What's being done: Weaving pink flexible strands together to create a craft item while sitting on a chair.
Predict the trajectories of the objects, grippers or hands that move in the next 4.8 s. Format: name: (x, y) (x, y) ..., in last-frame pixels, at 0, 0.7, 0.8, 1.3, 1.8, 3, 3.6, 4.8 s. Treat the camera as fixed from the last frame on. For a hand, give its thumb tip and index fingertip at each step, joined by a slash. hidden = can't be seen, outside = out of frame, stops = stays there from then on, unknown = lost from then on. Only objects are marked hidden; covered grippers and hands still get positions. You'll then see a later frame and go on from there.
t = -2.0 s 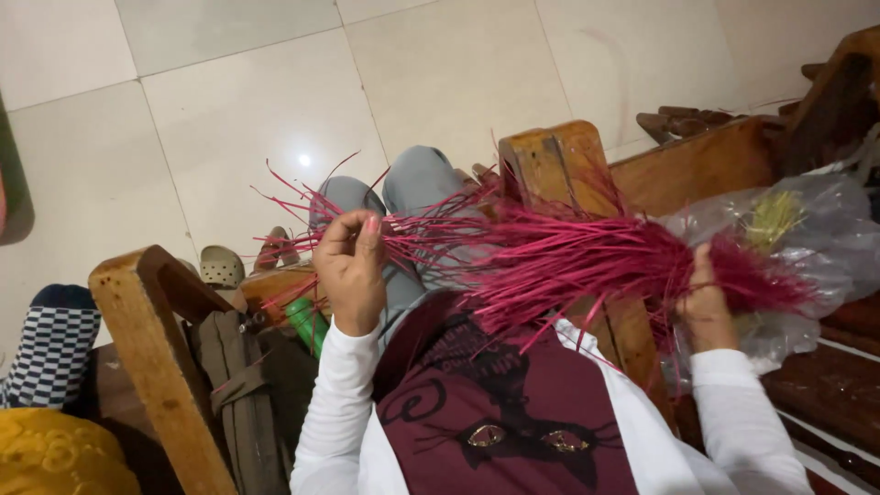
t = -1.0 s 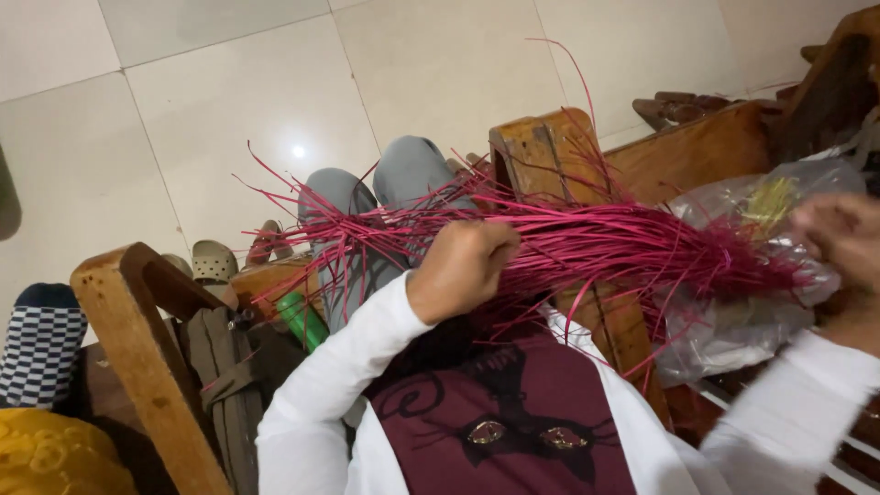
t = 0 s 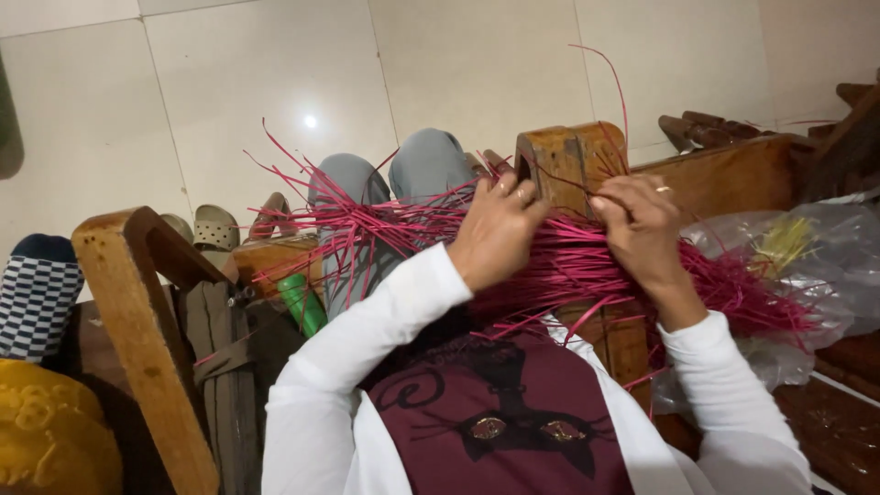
bundle of pink strands: (605, 268) (598, 266) (597, 265) (587, 267) (459, 283) stops
single pink strand: hidden hidden hidden (495, 200) (370, 42) (309, 151) (300, 204) (339, 127)
left hand: (535, 228)/(546, 217) (521, 226)/(527, 223) (519, 224)/(526, 223) (461, 193)/(465, 194) (257, 208)/(268, 191) (193, 312)/(197, 294) (310, 216)/(315, 216) (193, 284)/(199, 275)
right hand: (593, 200)/(597, 197) (585, 205)/(587, 210) (583, 206)/(585, 211) (578, 210)/(582, 213) (490, 197)/(480, 173) (407, 21)/(407, 26) (302, 203)/(289, 204) outside/(458, 1)

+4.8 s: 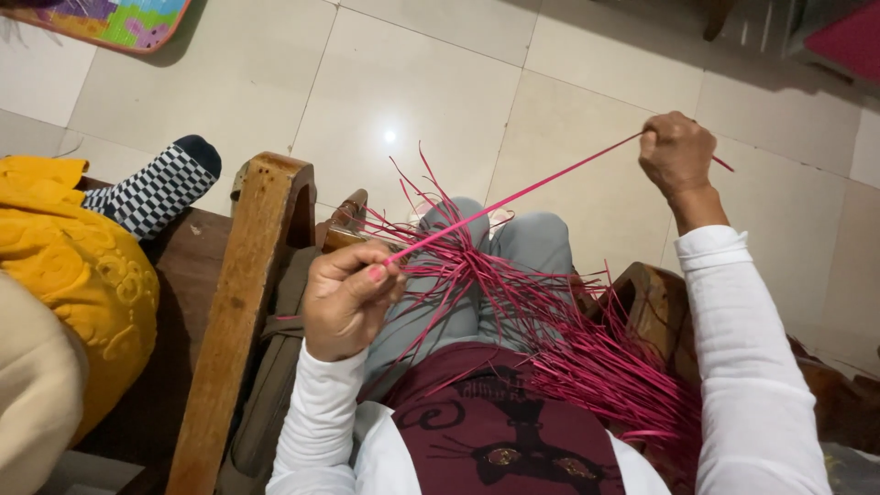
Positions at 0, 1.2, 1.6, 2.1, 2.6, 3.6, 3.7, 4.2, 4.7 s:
pink woven craft piece: (467, 261) (467, 261) (467, 261) (469, 260) (466, 261) (447, 263) (454, 261) (492, 254) (484, 257)
single pink strand: (523, 191) (420, 116) (442, 172) (480, 263) (451, 216) hidden hidden hidden hidden
left hand: (382, 268)/(389, 263) (404, 189)/(421, 200) (334, 191)/(339, 182) (457, 247)/(456, 247) (459, 259)/(458, 261) (441, 259)/(442, 268) (448, 260)/(449, 268) (480, 257)/(474, 257) (476, 251)/(476, 261)
right hand: (650, 134)/(644, 136) (509, 187)/(508, 183) (543, 188)/(542, 185) (510, 260)/(518, 251) (463, 289)/(464, 280) (461, 267)/(444, 259) (462, 262)/(453, 261) (500, 237)/(504, 227) (492, 269)/(499, 277)

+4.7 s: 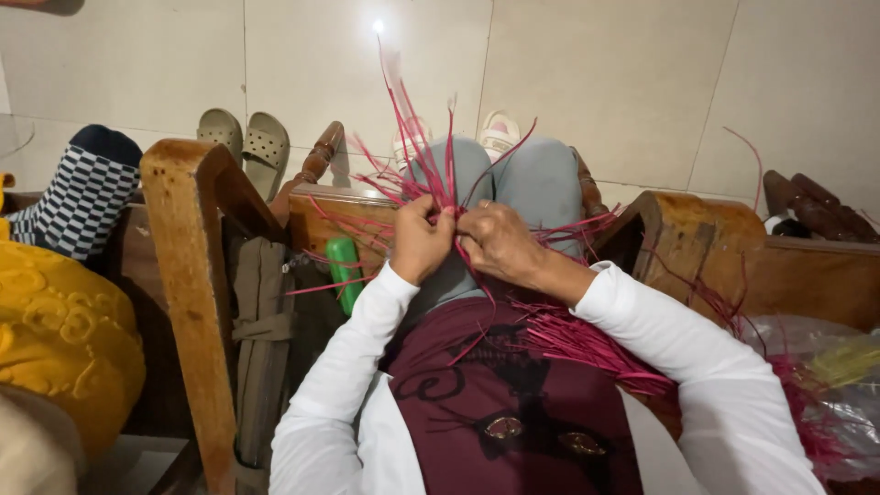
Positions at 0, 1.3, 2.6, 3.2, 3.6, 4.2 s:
pink woven craft piece: (454, 216) (437, 228) stops
left hand: (446, 207)/(447, 218) (436, 221)/(442, 222) (436, 215)/(440, 223) (438, 221)/(440, 231) (438, 222)/(439, 227) (427, 210)/(430, 223)
right hand: (462, 233)/(470, 242) (439, 243)/(445, 242) (447, 226)/(436, 224) (447, 237)/(433, 235) (447, 226)/(443, 229) (451, 241)/(463, 245)

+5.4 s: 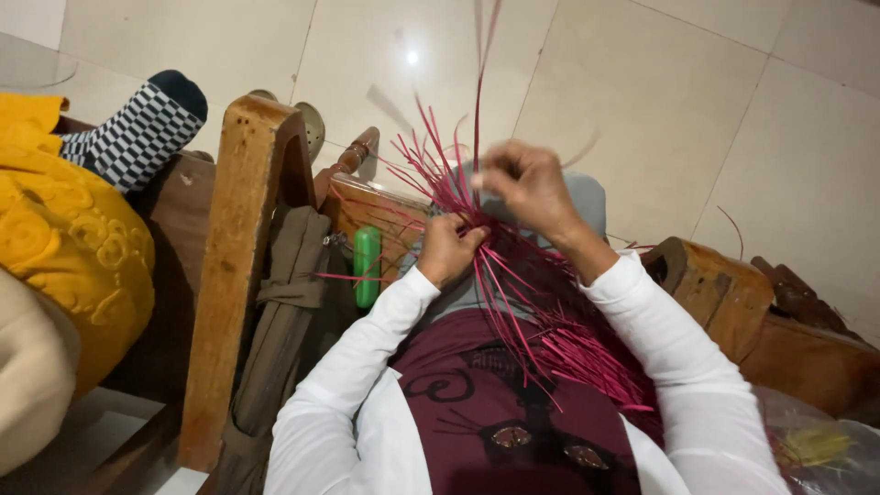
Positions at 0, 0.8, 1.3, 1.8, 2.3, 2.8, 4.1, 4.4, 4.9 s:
bundle of pink strands: (605, 362) (605, 362) (605, 362) (605, 362) (605, 362) (605, 362) (679, 424) (671, 419) (664, 416)
left hand: (486, 228)/(483, 225) (480, 228)/(480, 229) (486, 232)/(482, 234) (471, 204)/(472, 236) (487, 226)/(482, 229) (481, 236)/(477, 228) (599, 325)/(595, 327) (628, 354)/(603, 339) (570, 348)/(569, 354)
right hand: (479, 176)/(478, 170) (477, 224)/(481, 216) (461, 169)/(470, 167) (488, 243)/(512, 256) (534, 284)/(544, 274) (648, 347)/(648, 330) (631, 409)/(641, 362) (629, 404)/(636, 367) (630, 397)/(632, 371)

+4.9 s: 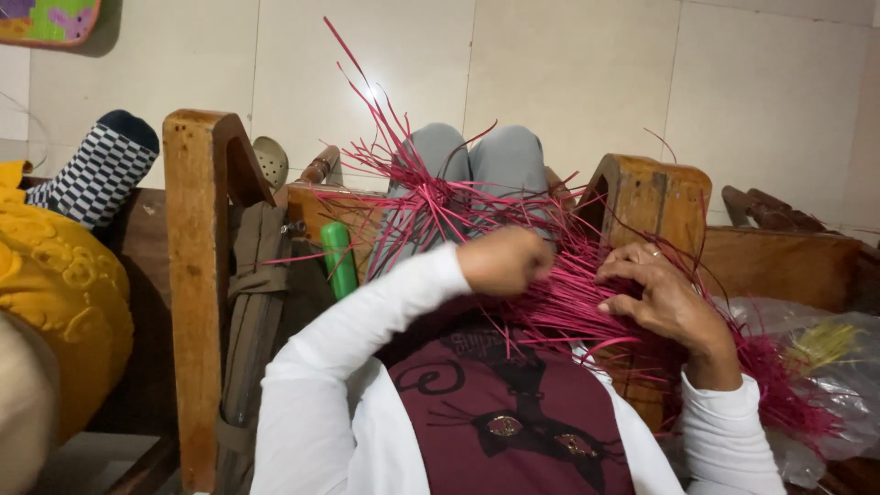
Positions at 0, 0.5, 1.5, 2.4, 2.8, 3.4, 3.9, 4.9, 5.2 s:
bundle of pink strands: (626, 305) (600, 300) stops
single pink strand: (557, 267) (505, 193) outside (485, 120) outside (399, 39) (451, 140) (480, 186) (603, 157)
left hand: (531, 272)/(531, 278) (500, 191)/(506, 201) (372, 204)/(380, 192) (342, 194)/(349, 183) (351, 175)/(342, 159) (476, 146)/(471, 142) (305, 124)/(324, 147) (459, 198)/(472, 196) (451, 200)/(454, 203)
right hand: (599, 307)/(596, 282) (514, 211)/(499, 192) (642, 47)/(646, 33) (601, 76)/(590, 77) (606, 50)/(590, 59) (480, 146)/(481, 139) (534, 160)/(526, 154) (488, 173)/(474, 161) (504, 192)/(506, 197)

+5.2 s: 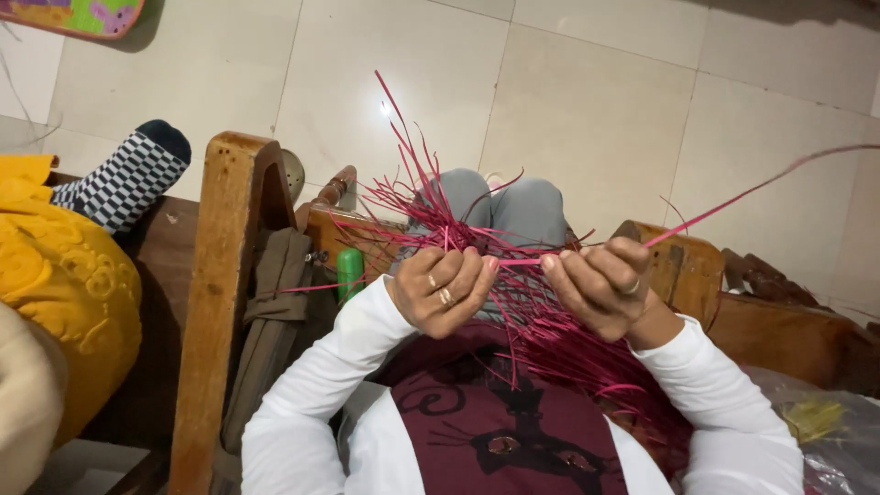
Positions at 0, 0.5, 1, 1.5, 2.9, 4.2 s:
single pink strand: (646, 243) (567, 195) (488, 192) hidden hidden hidden
left hand: (493, 261)/(498, 266) (451, 221)/(449, 219) (440, 228)/(443, 229) (443, 230)/(448, 229) (449, 232)/(451, 238) (458, 235)/(454, 224)
right hand: (543, 258)/(544, 264) (503, 217)/(507, 203) (448, 233)/(454, 223) (446, 220)/(442, 212) (463, 261)/(478, 265) (465, 226)/(464, 218)

